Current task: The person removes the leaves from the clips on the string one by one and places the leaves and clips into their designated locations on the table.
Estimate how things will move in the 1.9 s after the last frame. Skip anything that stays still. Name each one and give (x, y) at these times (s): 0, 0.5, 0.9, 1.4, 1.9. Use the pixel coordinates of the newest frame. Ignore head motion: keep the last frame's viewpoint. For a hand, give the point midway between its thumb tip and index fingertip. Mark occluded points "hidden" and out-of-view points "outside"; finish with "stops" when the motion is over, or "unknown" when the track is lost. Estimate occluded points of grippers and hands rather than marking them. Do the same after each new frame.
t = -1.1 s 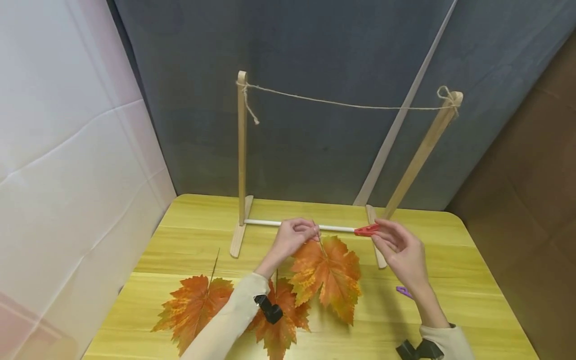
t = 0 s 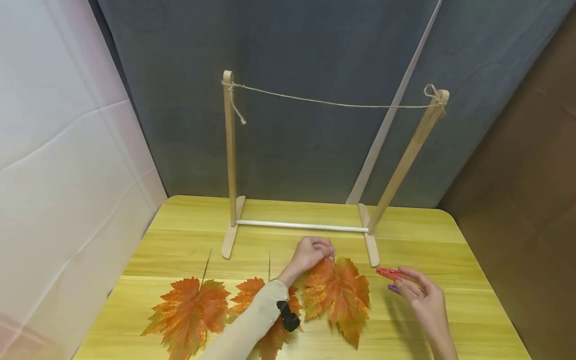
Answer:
orange maple leaf: (338, 292) (342, 300) stops
red clothespin: (390, 273) (390, 294) (396, 308) (400, 309) (399, 312)
left hand: (320, 248) (326, 257) stops
right hand: (383, 273) (384, 293) (390, 307) stops

